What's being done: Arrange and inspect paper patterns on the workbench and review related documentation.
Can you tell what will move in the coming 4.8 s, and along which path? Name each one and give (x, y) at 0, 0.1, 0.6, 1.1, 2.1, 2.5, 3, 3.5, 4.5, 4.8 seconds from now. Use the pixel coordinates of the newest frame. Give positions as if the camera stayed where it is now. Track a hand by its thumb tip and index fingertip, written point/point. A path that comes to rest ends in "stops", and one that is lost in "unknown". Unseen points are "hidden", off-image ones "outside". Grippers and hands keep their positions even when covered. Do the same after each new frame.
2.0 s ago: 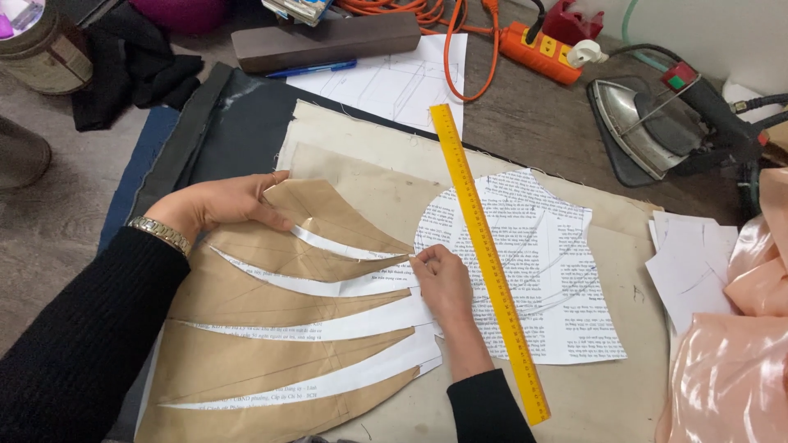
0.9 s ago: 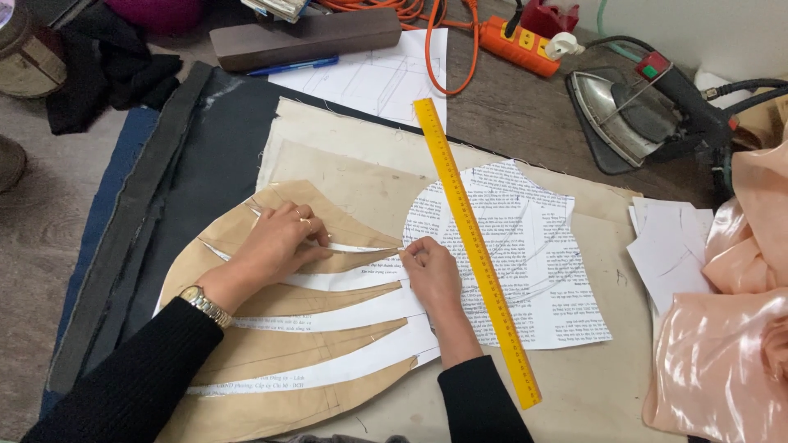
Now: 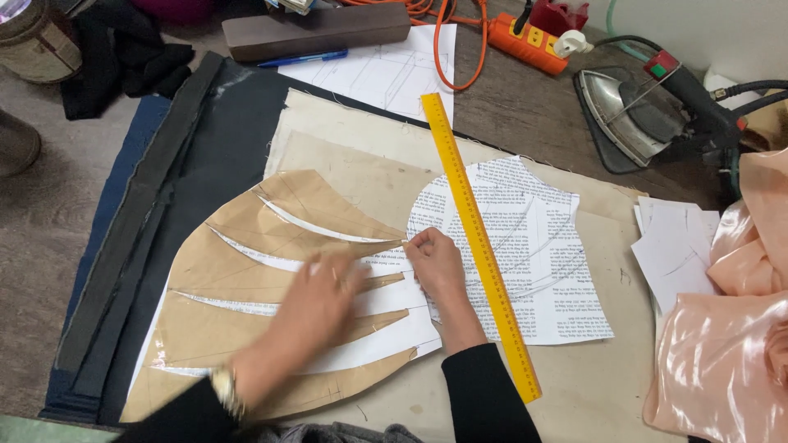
left hand: (361, 304)/(366, 268) (376, 358)/(379, 296) (367, 386)/(376, 319) stops

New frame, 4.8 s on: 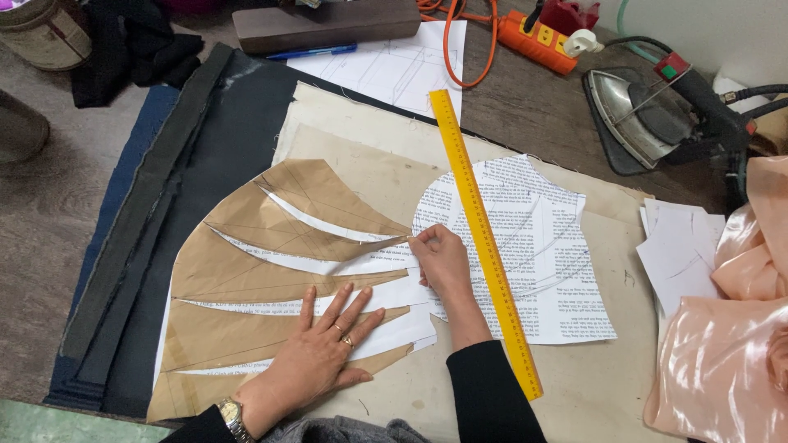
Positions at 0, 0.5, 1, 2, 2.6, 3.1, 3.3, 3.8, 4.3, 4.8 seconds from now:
brown paper pattern with white strips: (281, 289) (281, 289) (283, 291) (298, 291) (290, 284) stops
yellow ruler: (485, 244) (485, 244) (485, 244) (485, 244) (485, 244) (485, 244) (485, 244) (485, 244) (489, 225) (586, 270)
left hand: (373, 378)/(384, 310) (372, 377)/(383, 310) (361, 358)/(376, 310) (331, 172)/(324, 166) (316, 165)/(316, 158) (314, 163)/(310, 156) (313, 163)/(310, 154) (308, 156)/(308, 148) (307, 154)/(308, 147) (356, 238)/(365, 200)
right hand: (409, 239)/(416, 245) (410, 238)/(416, 245) (409, 239)/(416, 246) (421, 239)/(422, 242) (419, 236)/(421, 241) (417, 237)/(420, 240) (418, 236)/(421, 239) (417, 236)/(420, 240) (486, 263)/(500, 250) (563, 314)/(595, 289)

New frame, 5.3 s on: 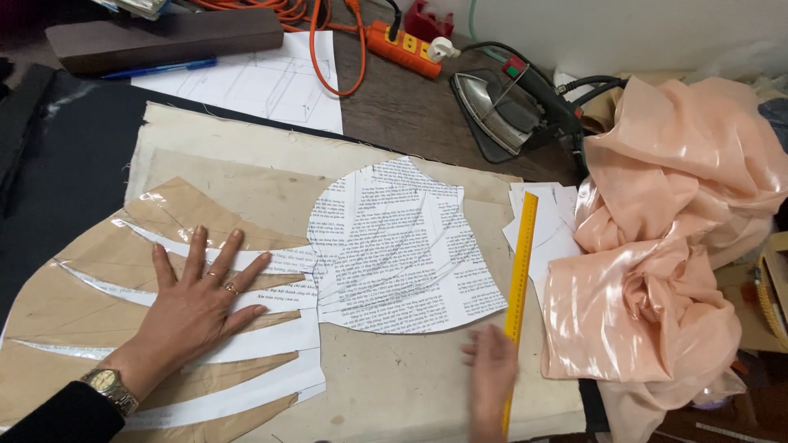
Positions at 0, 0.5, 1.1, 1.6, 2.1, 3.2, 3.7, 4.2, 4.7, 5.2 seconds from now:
brown paper pattern with white strips: (158, 320) (153, 331) (147, 324) (208, 418) stops
yellow ruler: (516, 314) (517, 296) stops
white printed paper pattern: (400, 252) (419, 256) (461, 228) (467, 230) (204, 272) (150, 299) (156, 299) (158, 295) (163, 300) (165, 304)
left hand: (265, 311)/(269, 253) (266, 307)/(248, 245) (198, 296)/(219, 266) (136, 316)/(158, 298) outside/(78, 288) (42, 318)/(39, 334) (68, 327)/(66, 337) (68, 320)/(71, 330) stops
right hand: (488, 327)/(485, 327) (465, 309)/(462, 305) (530, 270)/(535, 252) (527, 279)/(528, 259) (233, 357)/(186, 334) (268, 307)/(267, 274) (265, 298)/(268, 264) stops

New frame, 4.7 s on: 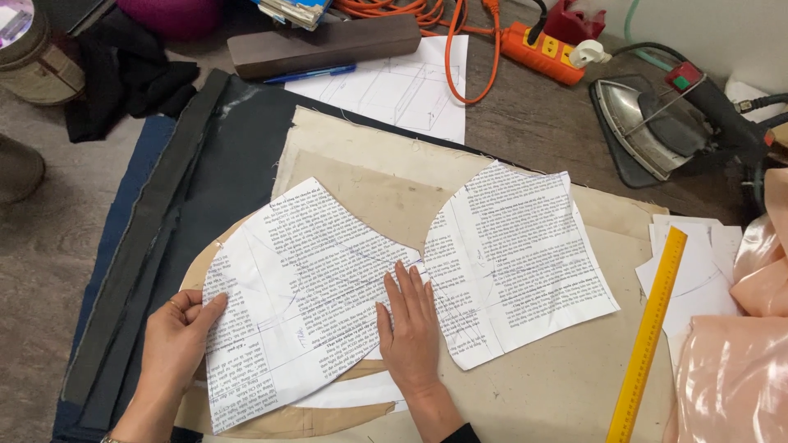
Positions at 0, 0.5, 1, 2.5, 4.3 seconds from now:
white printed paper pattern: (299, 298) (299, 304) (296, 314) (310, 311) (320, 315)
left hand: (222, 297)/(221, 306) (223, 296)/(222, 308) (222, 298)/(221, 312) (231, 323)/(225, 349) (207, 318)/(207, 344)
right hand: (380, 304)/(385, 276) (381, 305)/(385, 279) (381, 308)/(385, 280) outside/(342, 401) outside

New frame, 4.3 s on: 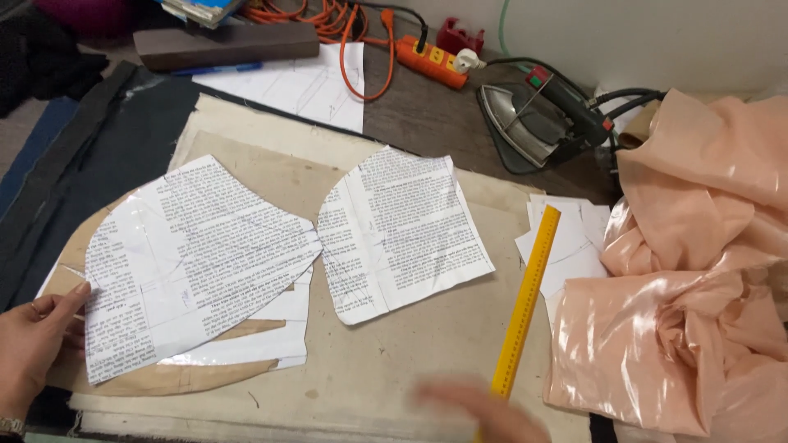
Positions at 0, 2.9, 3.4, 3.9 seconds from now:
brown paper pattern with white strips: (203, 369) (29, 271) (160, 298) (53, 213)
white printed paper pattern: (191, 265) (358, 256) stops
left hand: (88, 284)/(88, 313) outside (9, 368)/(2, 365) outside

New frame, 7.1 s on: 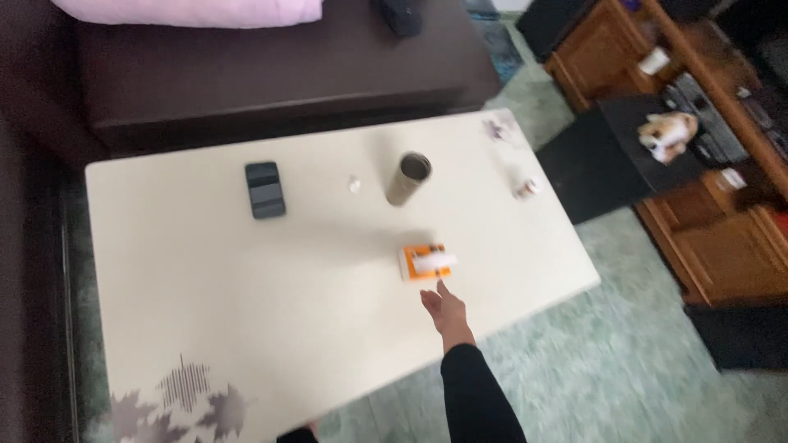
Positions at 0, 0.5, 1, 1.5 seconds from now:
right hand: (439, 282)/(437, 291) (435, 255)/(442, 261) (406, 269)/(406, 280) outside

